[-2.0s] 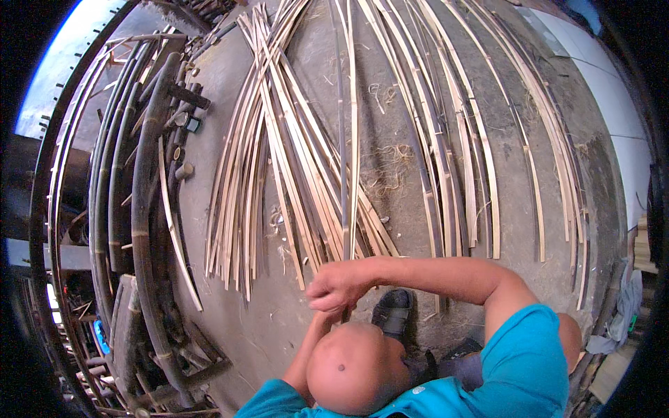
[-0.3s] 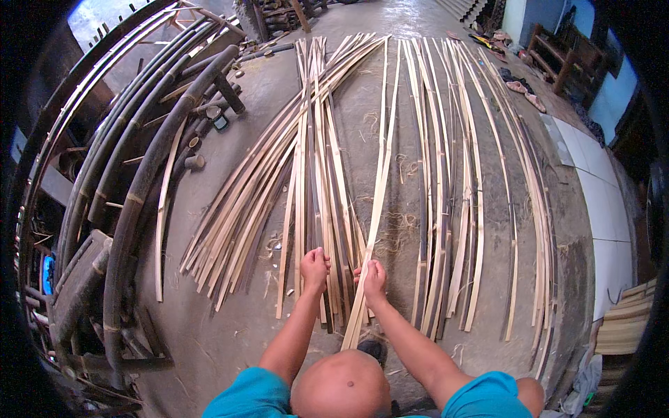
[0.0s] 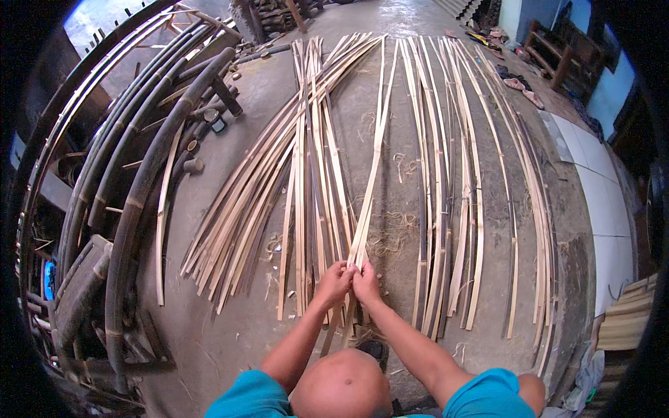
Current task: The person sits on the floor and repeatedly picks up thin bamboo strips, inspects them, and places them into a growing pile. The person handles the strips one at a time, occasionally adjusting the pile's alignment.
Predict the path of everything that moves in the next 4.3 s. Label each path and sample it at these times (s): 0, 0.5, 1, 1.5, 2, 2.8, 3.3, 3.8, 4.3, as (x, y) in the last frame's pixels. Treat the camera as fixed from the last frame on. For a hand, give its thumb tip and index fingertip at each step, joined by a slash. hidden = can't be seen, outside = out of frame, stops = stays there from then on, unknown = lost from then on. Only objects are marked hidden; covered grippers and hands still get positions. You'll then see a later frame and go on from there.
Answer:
pale bamboo strip: (372, 178) (271, 138) (242, 162) hidden hidden hidden hidden hidden hidden
pale bamboo strip: (374, 178) (348, 158) (322, 157) (315, 191) hidden hidden hidden hidden hidden
dark bamboo strip: hidden hidden hidden hidden (423, 252) (407, 240) (375, 212) (375, 212) (369, 213)
left hand: (351, 267)/(350, 266) (237, 219)/(234, 216) (202, 217)/(197, 213) (317, 223)/(318, 206) (399, 287)/(397, 284) (402, 292)/(399, 294) (354, 307)/(346, 311) (353, 330)/(350, 335) (346, 329)/(344, 331)
right hand: (354, 264)/(354, 267) (332, 277)/(334, 279) (327, 251)/(330, 261) (319, 245)/(327, 243) (475, 294)/(479, 287) (443, 325)/(442, 325) (389, 225)/(396, 221) (374, 177)/(375, 185) (359, 248)/(353, 247)

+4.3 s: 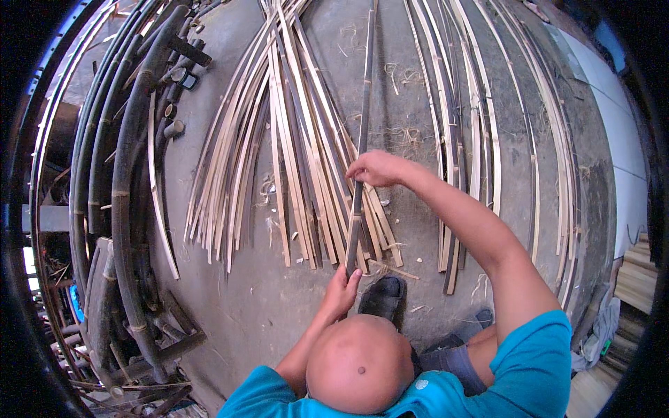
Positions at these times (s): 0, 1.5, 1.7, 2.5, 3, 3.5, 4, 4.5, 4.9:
dark bamboo strip: (364, 136) (375, 125) (364, 107) (228, 100) hidden hidden hidden hidden hidden
pale bamboo strip: hidden (378, 125) (378, 112) (370, 94) (309, 93) (298, 94) hidden hidden hidden
pale bamboo strip: hidden (379, 125) (380, 112) (375, 94) (377, 97) (381, 95) (339, 91) hidden hidden
left hand: (359, 271)/(356, 273) (381, 188)/(383, 193) (364, 176)/(367, 179) (220, 161)/(212, 157) (313, 151)/(314, 143) (313, 148)/(307, 143) (339, 153)/(346, 158) (230, 149)/(226, 147) (306, 143)/(299, 131)
right hand: (358, 178)/(352, 177) (379, 208)/(365, 219) (379, 210)/(371, 218) (375, 212)/(364, 223) (368, 214)/(364, 230) (370, 221)/(367, 236) (337, 228)/(343, 229) (480, 167)/(488, 168) (468, 249)/(474, 252)

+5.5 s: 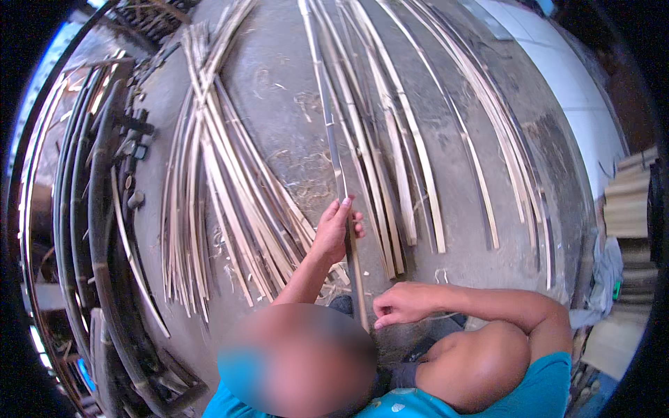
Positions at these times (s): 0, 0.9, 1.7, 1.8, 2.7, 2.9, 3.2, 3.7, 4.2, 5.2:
dark bamboo strip: (333, 146) (281, 159) (277, 148) (292, 134) (274, 127) (271, 126) (283, 171) (290, 156) (216, 178) hidden
pale bamboo strip: hidden hidden hidden hidden hidden hidden hidden (293, 155) (292, 141) (211, 159)
pale bamboo strip: hidden hidden hidden hidden hidden hidden hidden (294, 154) (296, 140) (230, 149)
left hand: (347, 200)/(355, 200) (285, 284)/(298, 283) (285, 283)/(296, 281) (288, 281)/(301, 281) (295, 265)/(308, 269) (294, 261)/(307, 265) (290, 233)/(298, 235) (303, 234)/(308, 232) (240, 226)/(248, 225) (231, 226)/(241, 228)
right hand: (379, 325)/(386, 312) (292, 188)/(293, 188) (286, 209)/(291, 219) (298, 197)/(305, 206) (285, 204)/(291, 196) (271, 227)/(277, 223) (310, 178)/(318, 176) (300, 223)/(299, 226) (312, 214)/(310, 222) (265, 244)/(278, 244)

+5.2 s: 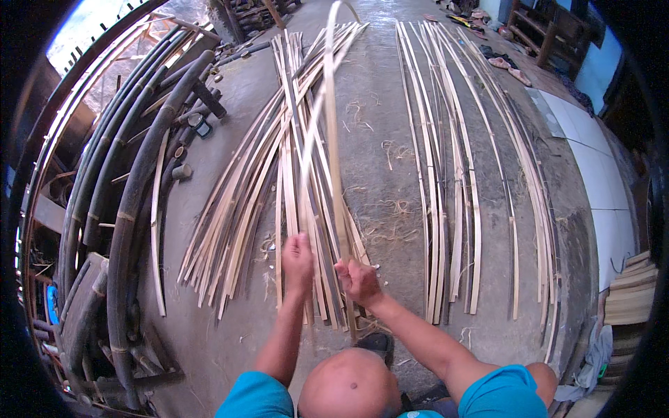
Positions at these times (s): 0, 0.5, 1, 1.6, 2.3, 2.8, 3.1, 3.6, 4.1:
pale bamboo strip: (306, 167) (240, 165) hidden hidden hidden hidden hidden hidden hidden
pale bamboo strip: (334, 167) (313, 164) (336, 188) hidden hidden hidden hidden hidden hidden
bamboo strip with dark skin: hidden hidden hidden hidden (435, 191) (425, 211) (423, 215) (422, 206) (423, 190)
thin pale bamboo strip: hidden hidden hidden (459, 222) (459, 222) (459, 222) (459, 222) (464, 217) (474, 214)
left hand: (303, 237)/(310, 242) (209, 230)/(208, 233) (287, 242)/(286, 231) (405, 288)/(415, 272) (421, 267)/(428, 250) (413, 270)/(419, 252) (412, 264)/(414, 246) (416, 256)/(408, 250) (420, 257)/(416, 254)
right hand: (339, 265)/(347, 269) (327, 235)/(331, 249) (343, 233)/(362, 239) (483, 276)/(485, 270) (463, 316)/(462, 316) (459, 290)/(462, 283) (461, 283)/(467, 281) (451, 274)/(460, 269) (463, 275)/(462, 272)

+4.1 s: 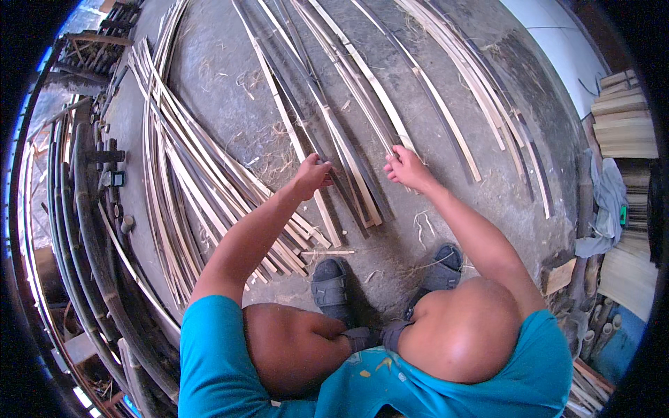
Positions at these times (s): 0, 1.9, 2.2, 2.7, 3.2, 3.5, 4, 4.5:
bamboo strip with dark skin: (289, 99) (298, 112) (298, 112) (298, 112) (298, 112) (298, 112) (298, 108) (261, 66)
pale bamboo strip: (278, 102) (278, 102) (278, 102) (278, 102) (278, 102) (288, 132) (287, 116) (239, 77)
thin pale bamboo strip: (361, 89) (359, 104) (364, 110) (361, 111) (347, 135) stops
left hand: (331, 163)/(328, 161) (386, 138)/(383, 147) (383, 139)/(381, 143) (386, 138)/(380, 145) (339, 176)/(331, 165) (312, 164)/(297, 158) (323, 169)/(322, 175) (308, 161)/(310, 164)
right hand: (388, 158)/(389, 154) (394, 166)/(398, 175) (399, 161)/(398, 170) (397, 160)/(396, 165) (396, 173)/(400, 159) (377, 184)/(378, 173) (359, 210)/(364, 196) (345, 185)/(349, 171)

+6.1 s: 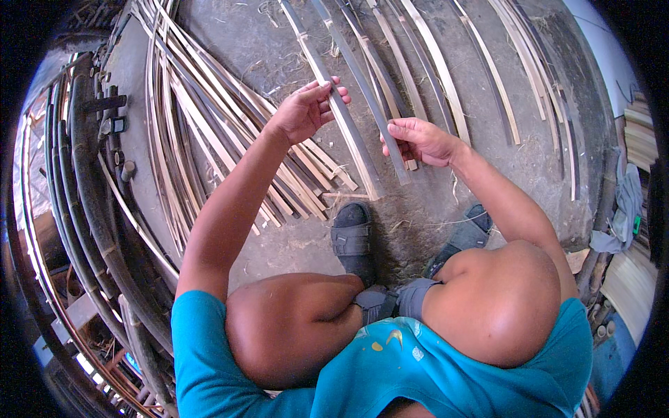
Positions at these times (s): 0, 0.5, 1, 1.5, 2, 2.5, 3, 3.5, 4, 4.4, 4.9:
pale bamboo strip: (319, 71) (310, 68) (315, 64) (305, 58) (328, 56) outside hidden hidden hidden hidden hidden
bunch of bamboo strips: hidden hidden hidden hidden (377, 71) (344, 23) (322, 16) (334, 19) (364, 7) outside outside
left hand: (325, 83)/(338, 81) (326, 78)/(337, 77) (325, 77)/(340, 74) (323, 105)/(324, 107) (339, 117)/(327, 110) (363, 103)/(360, 107) (377, 81)/(374, 88) (381, 77)/(375, 80) (421, 81)/(397, 71) (470, 90)/(438, 76) (476, 90)/(438, 79)
right hand: (390, 126)/(384, 140) (393, 123)/(384, 140) (391, 125)/(382, 140) (385, 138)/(383, 150) (402, 123)/(414, 114) (386, 141)/(403, 109) (381, 134)/(394, 118) (424, 106)/(437, 86) (415, 106)/(433, 92) (466, 112)/(473, 92) (512, 104)/(517, 95)

